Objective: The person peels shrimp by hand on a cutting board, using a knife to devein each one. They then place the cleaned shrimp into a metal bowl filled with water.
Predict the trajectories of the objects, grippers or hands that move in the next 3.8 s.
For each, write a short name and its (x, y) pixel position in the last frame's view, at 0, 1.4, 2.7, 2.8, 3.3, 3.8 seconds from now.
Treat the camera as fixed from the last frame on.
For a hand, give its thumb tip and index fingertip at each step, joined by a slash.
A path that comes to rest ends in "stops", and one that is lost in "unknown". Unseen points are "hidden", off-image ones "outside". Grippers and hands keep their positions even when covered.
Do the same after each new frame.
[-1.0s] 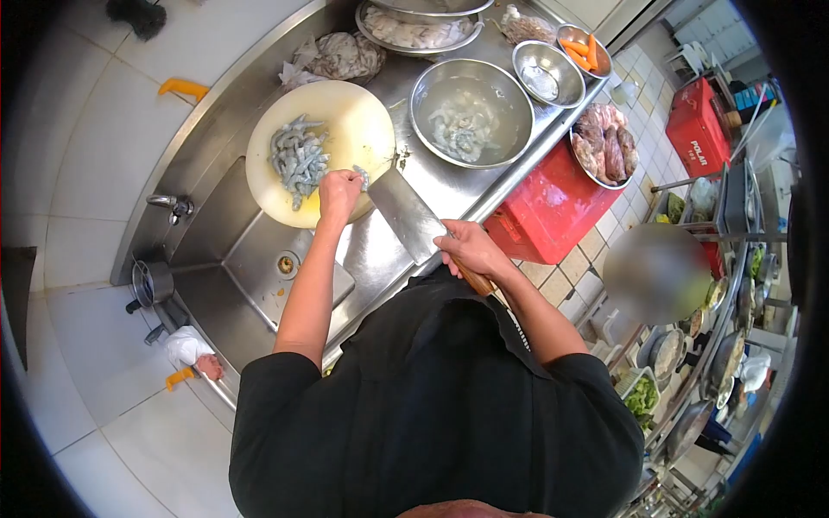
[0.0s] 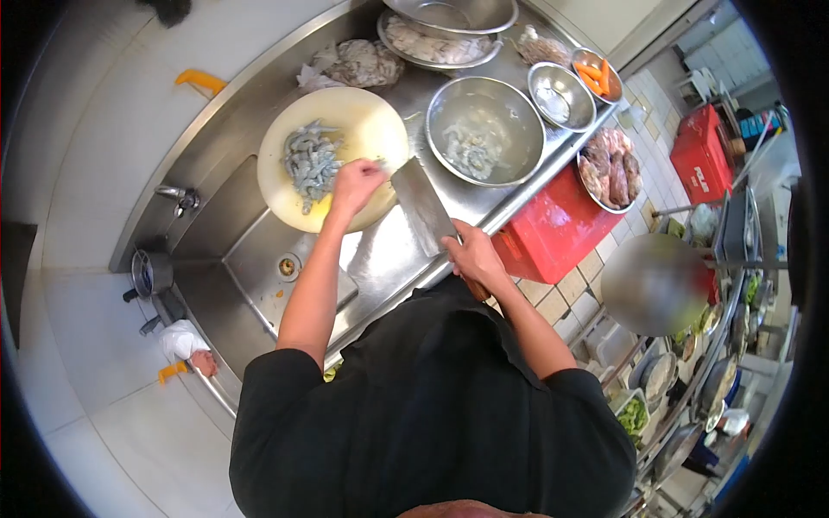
right hand: (446, 240)/(442, 226) (455, 241)/(455, 227) (442, 242)/(437, 237) (446, 250)/(439, 245) (445, 236)/(441, 226) (449, 234)/(448, 225)

